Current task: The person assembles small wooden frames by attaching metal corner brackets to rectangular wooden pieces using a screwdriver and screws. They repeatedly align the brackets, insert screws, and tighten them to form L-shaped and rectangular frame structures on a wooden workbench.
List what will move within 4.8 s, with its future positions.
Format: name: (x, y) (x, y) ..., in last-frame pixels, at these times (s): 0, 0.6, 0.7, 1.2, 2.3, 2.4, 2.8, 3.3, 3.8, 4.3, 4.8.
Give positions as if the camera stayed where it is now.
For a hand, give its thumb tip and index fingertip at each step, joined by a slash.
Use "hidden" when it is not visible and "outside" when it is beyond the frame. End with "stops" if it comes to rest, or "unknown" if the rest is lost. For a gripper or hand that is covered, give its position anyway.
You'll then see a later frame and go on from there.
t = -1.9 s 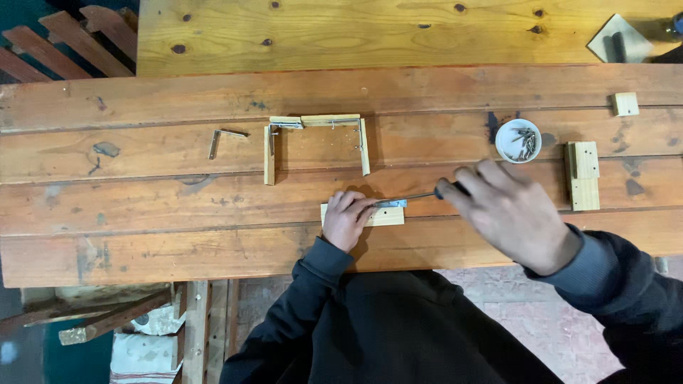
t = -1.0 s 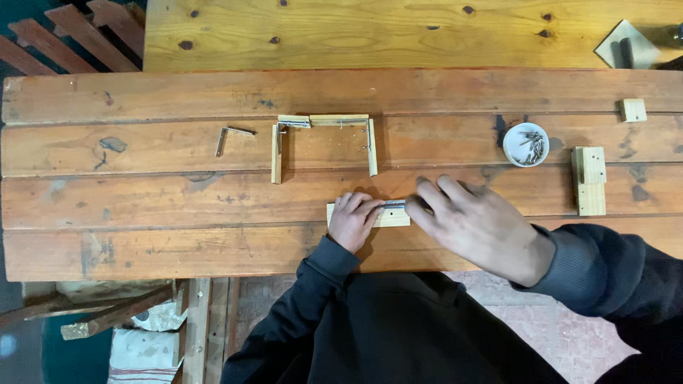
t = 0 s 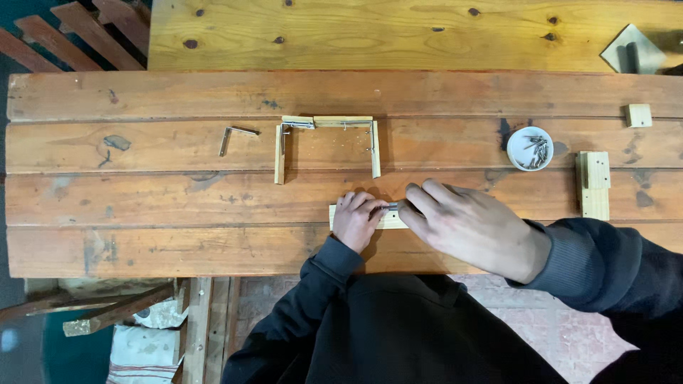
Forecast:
right hand: (434, 207)/(420, 207) (427, 213)/(407, 208) (415, 210)/(409, 203) (406, 220)/(405, 198) (409, 216)/(397, 207) (399, 219)/(399, 201) (411, 215)/(393, 205) (442, 217)/(399, 207) (439, 234)/(393, 219) (400, 220)/(397, 212) (422, 216)/(404, 210)

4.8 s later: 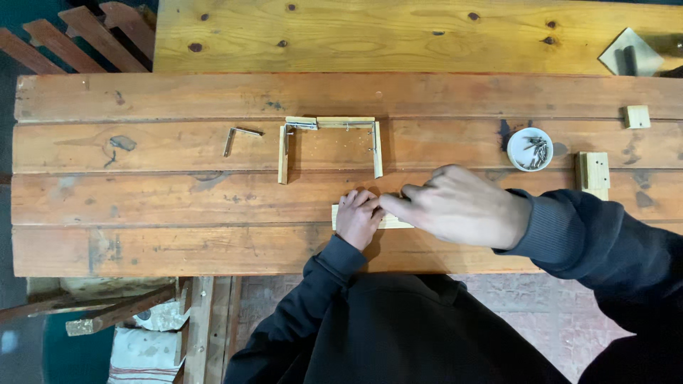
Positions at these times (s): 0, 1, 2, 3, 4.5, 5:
screwdriver with black and green handle: (401, 198) (394, 202) (398, 204) (401, 204) (379, 203) (381, 201)
right hand: (422, 213)/(404, 207) (414, 212)/(409, 208) (420, 216)/(406, 221) (425, 210)/(419, 201) (405, 210)/(412, 220) (410, 214)/(411, 221)

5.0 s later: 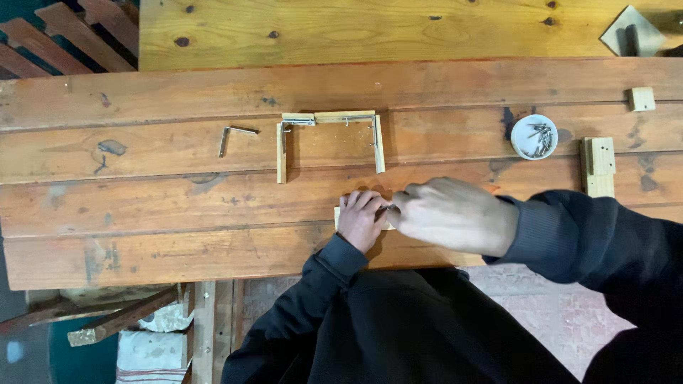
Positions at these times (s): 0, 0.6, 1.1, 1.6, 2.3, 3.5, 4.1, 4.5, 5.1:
screwdriver with black and green handle: (391, 204) (396, 205) (492, 183) (457, 177) (455, 182) (447, 177) stops
small metal screw: hidden hidden hidden hidden hidden (524, 165) (448, 242) (399, 213) (402, 212)
left hand: (387, 214)/(387, 208) (388, 212)/(387, 207) (392, 209)/(388, 204) (392, 215)/(394, 207) (440, 214)/(441, 199) (506, 195)/(508, 192) (441, 244)/(440, 238) (399, 213)/(398, 210) (397, 213)/(399, 209)
right hand: (418, 213)/(419, 220) (426, 218)/(431, 222) (498, 193)/(506, 180) (464, 188)/(471, 182) (464, 201)/(477, 189) (529, 161)/(531, 159) (460, 243)/(459, 238) (447, 229)/(445, 227) (443, 229)/(442, 228)

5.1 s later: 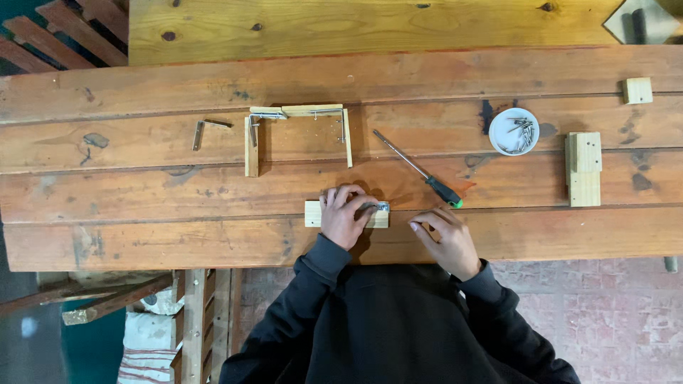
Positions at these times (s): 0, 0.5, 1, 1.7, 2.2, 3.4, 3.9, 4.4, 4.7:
screwdriver with black and green handle: (420, 172) (420, 172) (421, 172) (459, 184) (409, 201) (389, 207) (387, 205) (393, 205) (393, 203)
right hand: (413, 224)/(411, 223) (417, 221)/(416, 220) (424, 202)/(432, 192) (468, 188)/(465, 171) (430, 196)/(419, 192) (410, 206)/(407, 211) (416, 202)/(397, 206) (423, 202)/(402, 207) (417, 209)/(389, 199)

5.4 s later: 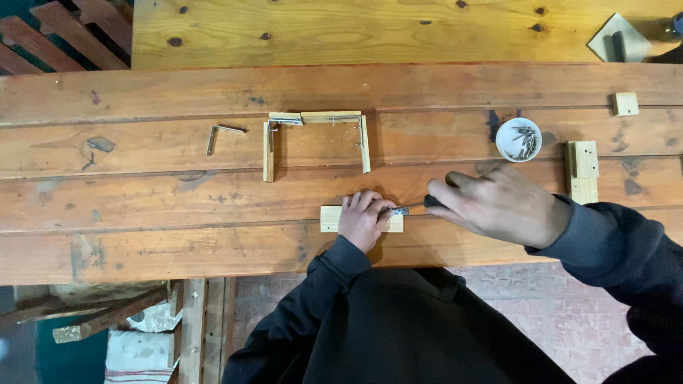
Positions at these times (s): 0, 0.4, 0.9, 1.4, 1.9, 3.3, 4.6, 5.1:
screwdriver with black and green handle: (429, 202) (431, 204) (432, 206) (430, 213) (434, 211) (426, 215) (429, 207) (426, 199)
right hand: (430, 210)/(445, 194) (441, 218)/(437, 187) (449, 210)/(435, 204) (437, 220)/(442, 215) (437, 215)/(448, 204) (464, 209)/(439, 205) (453, 204)/(446, 204) (442, 192)/(442, 199)

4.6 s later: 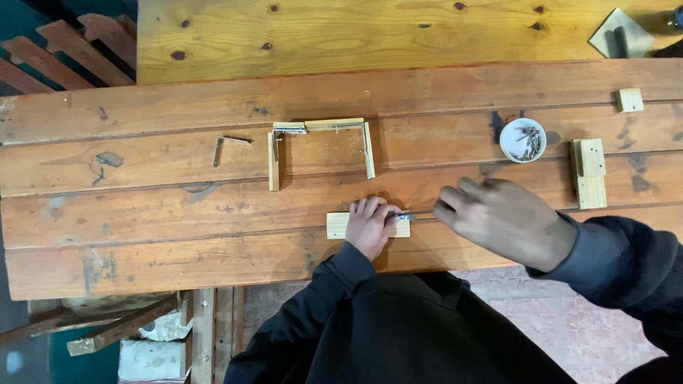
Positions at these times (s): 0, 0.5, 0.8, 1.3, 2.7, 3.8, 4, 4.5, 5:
screwdriver with black and green handle: (435, 212) (430, 203) (434, 206) (424, 211) (425, 218) (433, 183) (432, 183) (442, 184) (457, 183)
flat rectangular wooden piece with holes: (368, 225) (369, 225) (368, 225) (368, 224) (369, 224) (336, 220) stops
metal corner bracket: (403, 217) (404, 217) (404, 217) (404, 216) (404, 213) (364, 211) stops
left hand: (397, 218)/(396, 213) (398, 218)/(397, 214) (398, 217)/(396, 213) (399, 217)/(397, 213) (397, 217)/(398, 212) (363, 216)/(364, 209) (363, 220)/(365, 207) (425, 244)/(420, 244) (516, 213)/(514, 212)
right hand: (460, 209)/(453, 209) (448, 197)/(449, 204) (455, 201)/(461, 210) (456, 207)/(449, 213) (446, 225)/(452, 230) (447, 199)/(457, 188) (448, 199)/(459, 186) (455, 204)/(469, 188) (524, 215)/(535, 200)

